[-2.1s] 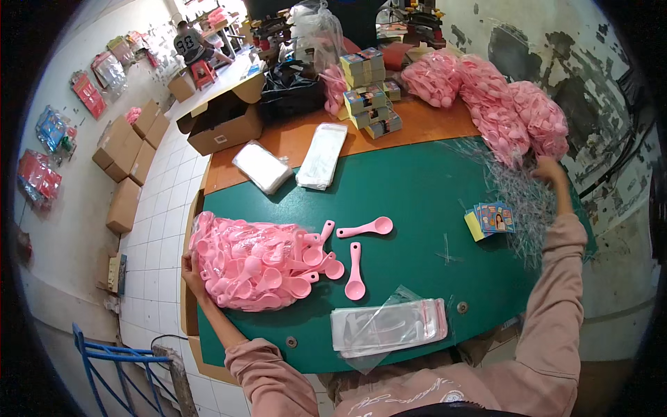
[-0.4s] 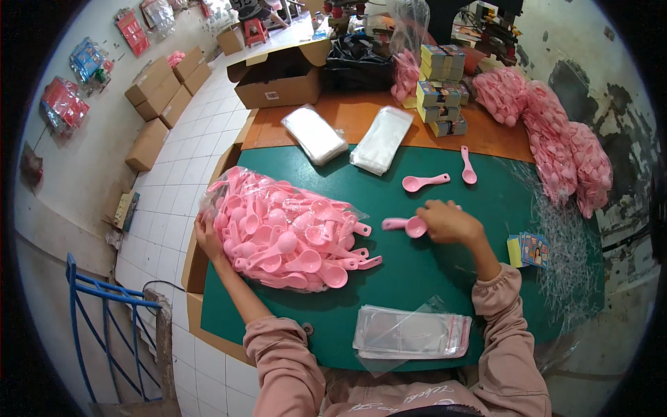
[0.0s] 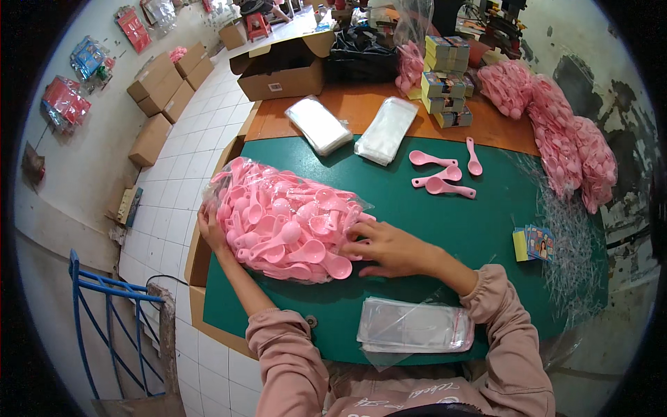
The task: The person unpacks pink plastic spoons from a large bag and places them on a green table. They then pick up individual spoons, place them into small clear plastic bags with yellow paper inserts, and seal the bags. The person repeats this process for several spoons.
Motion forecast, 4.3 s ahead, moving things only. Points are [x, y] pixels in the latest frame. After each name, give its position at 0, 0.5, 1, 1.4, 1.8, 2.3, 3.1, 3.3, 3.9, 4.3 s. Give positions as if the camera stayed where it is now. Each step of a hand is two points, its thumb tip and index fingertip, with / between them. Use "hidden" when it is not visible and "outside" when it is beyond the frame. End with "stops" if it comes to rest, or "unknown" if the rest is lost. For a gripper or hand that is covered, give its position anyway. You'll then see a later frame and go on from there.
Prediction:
few pink spoons: hidden [402, 243] [405, 242] [454, 167] [454, 167] hidden hidden hidden hidden hidden
pink plastic spoon: hidden [404, 252] [404, 252] [404, 252] [404, 252] [404, 252] [404, 252] [404, 252] [404, 252] [444, 237]
right hand: [365, 269]/[340, 252] [434, 245]/[418, 236] [416, 246]/[413, 235] [413, 234]/[387, 219] [406, 246]/[388, 232] [451, 180]/[445, 167] [412, 263]/[394, 239] [425, 280]/[401, 254] [444, 241]/[428, 229] [460, 255]/[436, 229]

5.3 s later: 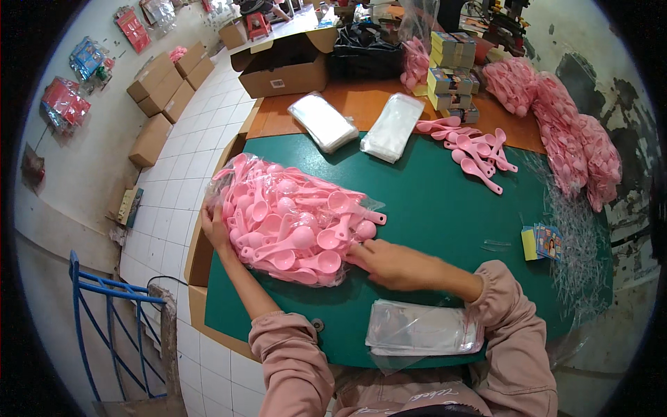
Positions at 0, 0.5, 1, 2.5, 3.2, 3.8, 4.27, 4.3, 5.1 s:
few pink spoons: [357, 253] [390, 229] [373, 222] [469, 176] hidden hidden hidden hidden hidden
handful of pink spoons: hidden hidden hidden [383, 266] [390, 260] [458, 158] hidden hidden hidden
handful of pink spoons: hidden hidden hidden hidden hidden hidden [373, 235] [373, 236] [394, 227]
left hand: [215, 202]/[212, 196] [212, 204]/[209, 199] [214, 204]/[211, 198] [217, 199]/[211, 190] [215, 199]/[213, 189] [218, 195]/[225, 188] [211, 201]/[209, 190] [216, 202]/[209, 191] [225, 198]/[219, 188]
right hand: [373, 273]/[352, 256] [399, 233]/[396, 228] [382, 243]/[373, 212] [407, 277]/[383, 256] [399, 279]/[377, 252] [400, 259]/[382, 242] [377, 248]/[367, 217] [380, 251]/[369, 220] [393, 247]/[406, 247]

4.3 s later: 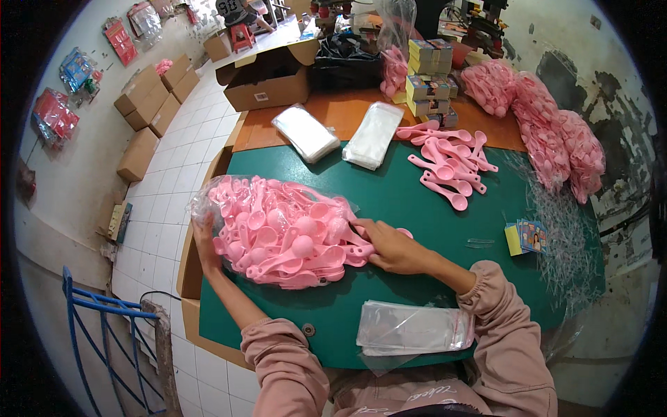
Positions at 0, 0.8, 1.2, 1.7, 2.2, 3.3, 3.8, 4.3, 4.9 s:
handful of pink spoons: [360, 240] [379, 230] [362, 214] [431, 152] [441, 148] hidden hidden hidden hidden
handful of pink spoons: hidden hidden hidden hidden [357, 258] [406, 266] [421, 268] [431, 155] hidden
left hand: [207, 213]/[200, 202] [216, 209]/[209, 199] stops
right hand: [367, 255]/[356, 225] [379, 250]/[392, 250] [353, 238]/[369, 212] [436, 184]/[438, 162] [355, 283]/[350, 255] [424, 277]/[415, 248] [441, 281]/[428, 258] [405, 212]/[399, 185] [364, 260]/[357, 228]

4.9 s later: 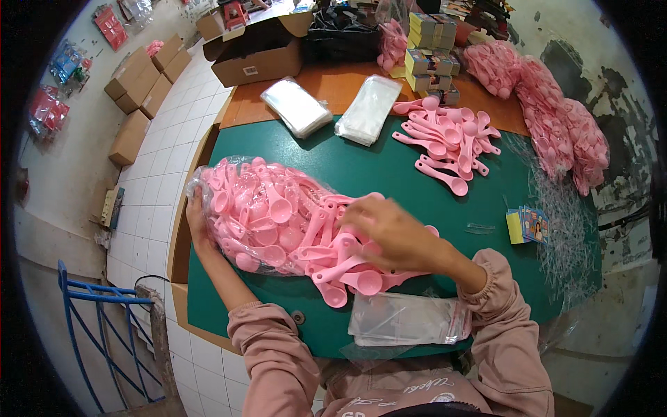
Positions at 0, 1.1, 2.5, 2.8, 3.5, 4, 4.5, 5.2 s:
handful of pink spoons: hidden hidden [372, 218] [384, 216] [437, 131] hidden hidden hidden
handful of pink spoons: hidden hidden [413, 263] [413, 263] [413, 263] [407, 269] [432, 218] hidden
right hand: [357, 243]/[350, 208] [385, 266]/[384, 243] [383, 235]/[367, 201] [395, 233]/[395, 214] [441, 171]/[434, 139] [414, 277]/[396, 259] [443, 225]/[440, 212] [352, 283]/[355, 251]

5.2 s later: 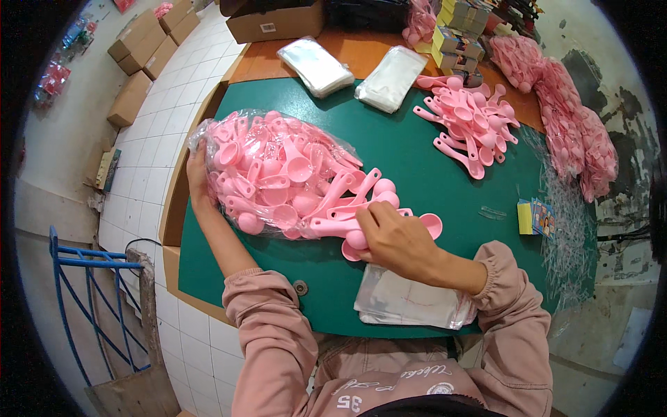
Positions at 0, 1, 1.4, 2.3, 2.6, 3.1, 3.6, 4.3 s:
handful of pink spoons: hidden [364, 220] [368, 228] [396, 207] [399, 198] [405, 194] [469, 99] hidden
right hand: [361, 254]/[368, 220] [394, 220]/[375, 190] [391, 241]/[376, 200] [404, 233]/[396, 226] [397, 209]/[384, 204] [403, 207]/[396, 199] [474, 113]/[479, 99] [402, 244]/[392, 219]

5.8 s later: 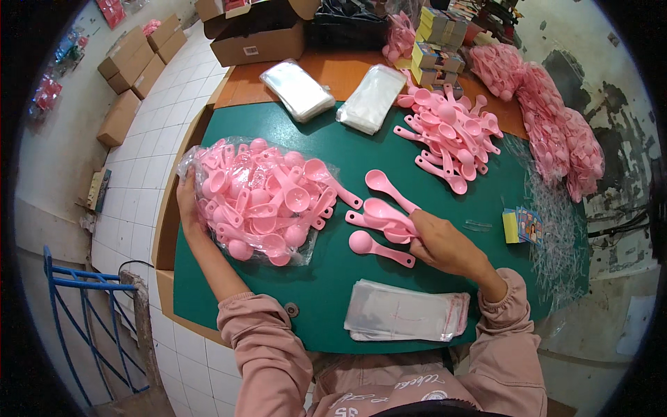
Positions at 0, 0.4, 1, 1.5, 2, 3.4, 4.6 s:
large clear bag of pink spoons: [261, 200] [261, 200] [260, 200] [260, 199] [261, 199] [280, 191] [282, 193]
handful of pink spoons: [386, 221] [374, 230] [449, 105] hidden hidden hidden hidden
pink plastic spoon: [391, 192] [391, 192] [391, 192] [352, 201] [359, 194] [392, 258] hidden
pink plastic spoon: [379, 248] [379, 248] [379, 248] [379, 248] [379, 248] [380, 265] hidden
left hand: [191, 165]/[198, 158] [194, 165]/[201, 159] [194, 166]/[200, 159] [192, 166]/[199, 159] [194, 165]/[200, 158] [194, 137]/[210, 132] [221, 168]/[210, 143]
right hand: [410, 248]/[412, 230] [391, 238]/[398, 226] [458, 140]/[463, 104] [358, 208]/[356, 195] [354, 206]/[352, 183] [405, 269]/[392, 248] [364, 219]/[364, 170]

